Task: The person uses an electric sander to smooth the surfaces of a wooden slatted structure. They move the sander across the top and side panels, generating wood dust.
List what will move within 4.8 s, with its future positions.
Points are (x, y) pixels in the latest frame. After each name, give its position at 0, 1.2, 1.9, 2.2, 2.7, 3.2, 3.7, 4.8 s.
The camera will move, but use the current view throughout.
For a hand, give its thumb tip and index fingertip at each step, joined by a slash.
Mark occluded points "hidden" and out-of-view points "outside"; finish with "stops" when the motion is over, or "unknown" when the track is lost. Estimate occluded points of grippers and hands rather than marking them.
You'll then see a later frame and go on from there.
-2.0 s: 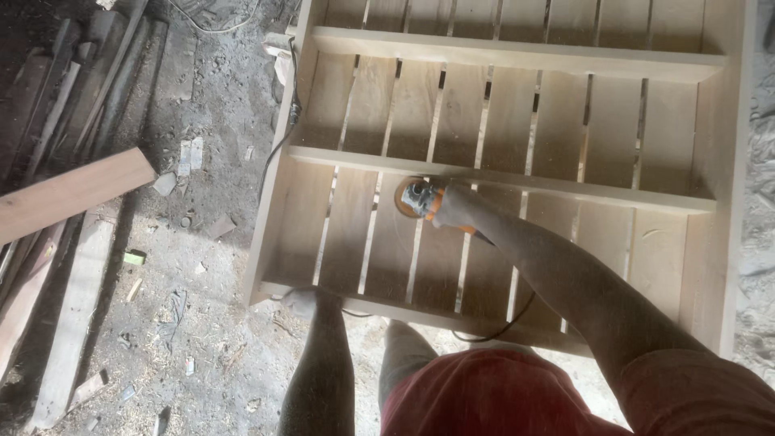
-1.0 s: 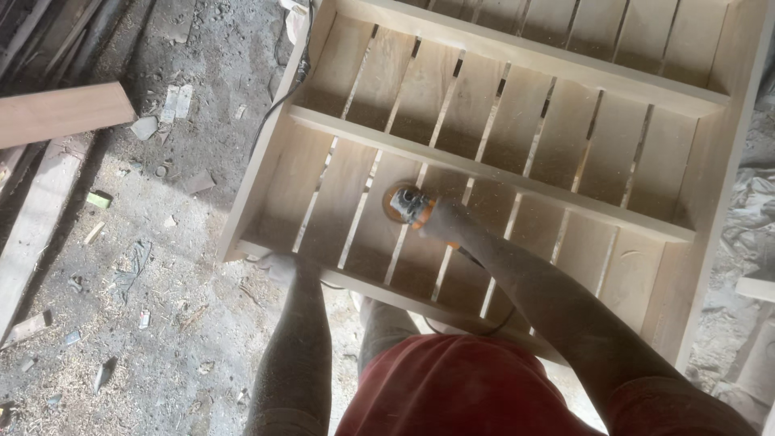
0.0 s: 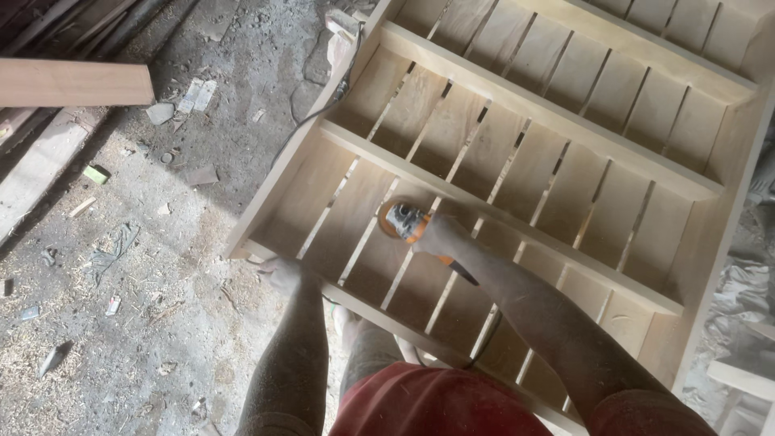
orange electric disc sander: (417, 228) (407, 208) (398, 199) (400, 202) (403, 242) (427, 212) (449, 218) (440, 213)
black power cord: (331, 302) (300, 124) stops
right hand: (419, 240)/(436, 222) (409, 229)/(425, 209) (402, 228)/(414, 215) (405, 230)/(416, 216) (415, 265)/(425, 250) (432, 234)/(445, 222) (445, 240)/(459, 227) (440, 232)/(454, 219)

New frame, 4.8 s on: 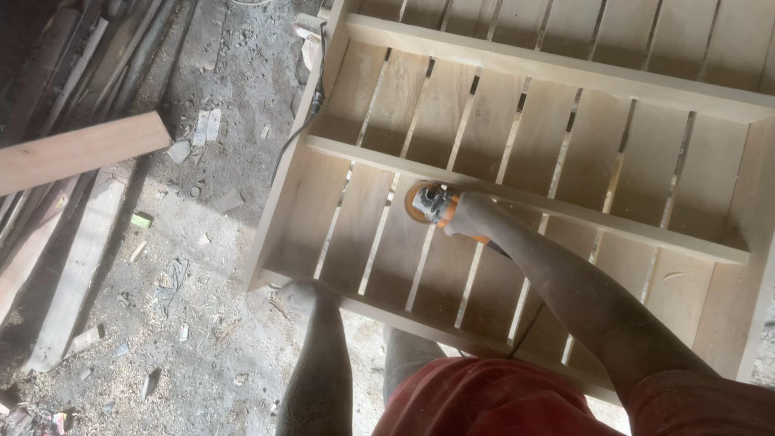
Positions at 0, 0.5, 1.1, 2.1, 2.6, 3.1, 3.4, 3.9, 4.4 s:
orange electric disc sander: (446, 210) (404, 199) (410, 195) (420, 210) (422, 248) (435, 211) (427, 234) (434, 233) (414, 240)
right hand: (449, 231)/(462, 213) (411, 220)/(423, 200) (419, 217)/(425, 194) (424, 235)/(438, 207) (430, 262)/(442, 238) (438, 232)/(449, 208) (437, 252)/(447, 226) (443, 253)/(452, 230) (425, 265)/(434, 240)

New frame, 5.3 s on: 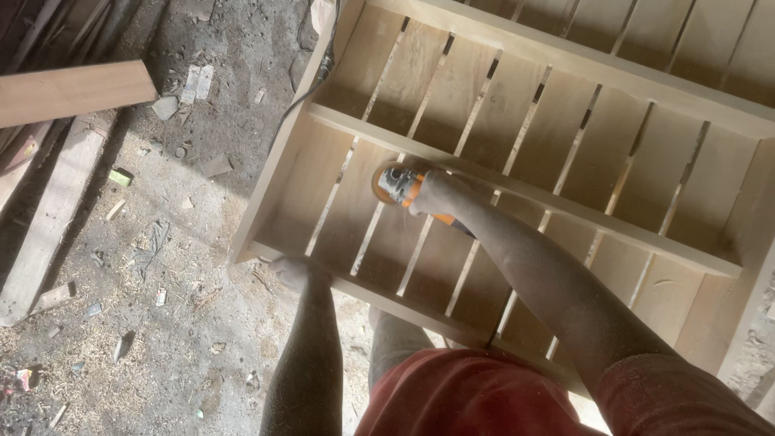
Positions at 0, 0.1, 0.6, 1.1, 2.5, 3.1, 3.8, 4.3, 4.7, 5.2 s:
orange electric disc sander: (411, 190) (417, 188) (463, 233) (465, 236) (492, 296) (499, 286) (493, 315) (513, 267) (495, 319) (482, 312)
left hand: (279, 258)/(292, 263) (288, 254)/(288, 267) (285, 256)/(290, 264) (305, 236)/(310, 243) (317, 234)/(321, 242) (317, 235)/(321, 244) (318, 236)/(321, 245) (316, 235)/(320, 244) (305, 241)/(309, 251) (292, 248)/(296, 259)
right hand: (417, 220)/(429, 199) (424, 211)/(437, 191) (465, 261)/(477, 243) (476, 270)/(475, 250) (501, 323)/(508, 296) (502, 312)/(514, 288) (503, 340)/(509, 315) (509, 298)/(520, 277) (502, 347)/(511, 319) (494, 337)/(501, 310)

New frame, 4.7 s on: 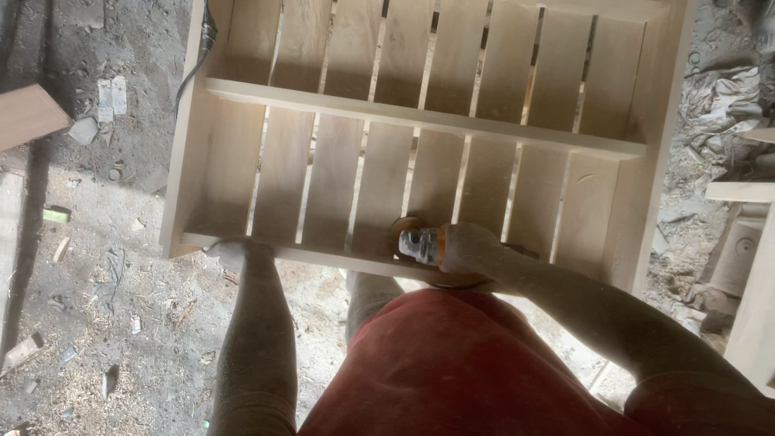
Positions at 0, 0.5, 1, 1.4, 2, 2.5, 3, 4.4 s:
orange electric disc sander: (435, 246) (420, 243) (424, 218) (409, 239) (400, 236) (381, 232) (380, 232) (416, 173)
left hand: (238, 217)/(248, 227) (227, 227)/(236, 238) (210, 246)/(236, 237) (214, 247)/(237, 236) (213, 251)/(235, 236) (208, 253)/(234, 237) (212, 242)/(232, 245) (211, 246)/(237, 236)
right hand: (444, 269)/(450, 242) (434, 262)/(438, 237) (429, 244)/(437, 218) (420, 259)/(424, 232) (407, 255)/(411, 228) (391, 253)/(397, 228) (392, 252)/(399, 226) (418, 198)/(428, 173)

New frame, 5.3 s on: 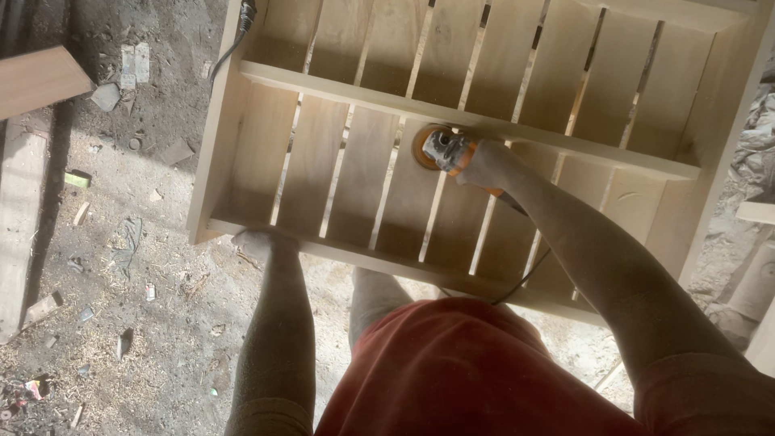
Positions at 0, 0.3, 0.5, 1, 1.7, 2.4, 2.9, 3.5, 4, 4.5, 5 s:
orange electric disc sander: (459, 156) (424, 147) (419, 176) (449, 160) (456, 159) (344, 197) (318, 158) (292, 160) (272, 211) (300, 199) (304, 198)
black power cord: (217, 67) (217, 67) (217, 67) (217, 67) (491, 300) (225, 292) (237, 265) (236, 262) (235, 254) (242, 258) (245, 255)
left hand: (249, 229)/(255, 236) (247, 231)/(258, 236) (235, 236)/(256, 231) (236, 241)/(257, 227) (236, 235)/(256, 232) (173, 288)/(180, 280) (161, 210)/(168, 207) (195, 190)/(187, 200) (179, 200)/(186, 203) (170, 199)/(178, 203) (182, 200)/(177, 205)
right hand: (458, 185)/(475, 159) (434, 177)/(451, 153) (428, 203)/(441, 177) (453, 187)/(467, 164) (456, 186)/(472, 156) (356, 220)/(366, 192) (315, 180)/(321, 157) (293, 185)/(309, 165) (283, 238)/(296, 216) (311, 219)/(323, 194) (308, 223)/(319, 198)

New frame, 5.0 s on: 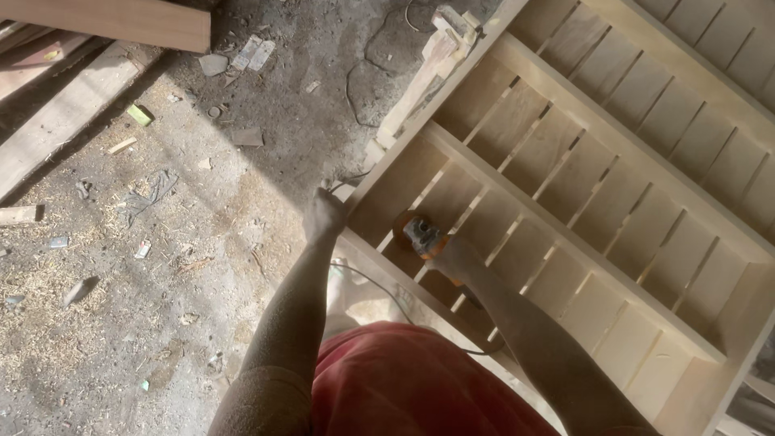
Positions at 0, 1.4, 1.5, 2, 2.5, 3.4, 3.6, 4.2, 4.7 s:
orange electric disc sander: (431, 243) (461, 183) (466, 191) (459, 202) (477, 203) (433, 216) (401, 234) (403, 219) (440, 178)
black power cord: (340, 265) (334, 259) (330, 264) (331, 263) (334, 265) (334, 267) (328, 262) (306, 325) (306, 326)
left hand: (340, 199)/(326, 199) (332, 192)/(332, 198) (332, 192)/(331, 197) (332, 190)/(332, 194) (332, 188)/(331, 194) (326, 191)/(325, 198) (311, 193)/(310, 195) (291, 272)/(289, 269) (293, 271)/(291, 268)
right hand: (428, 266)/(440, 248) (455, 205)/(469, 190) (464, 212)/(478, 196) (461, 225)/(476, 207) (471, 222)/(487, 207) (427, 235)/(440, 223) (400, 256)/(415, 240) (408, 240)/(417, 222) (441, 195)/(453, 183)

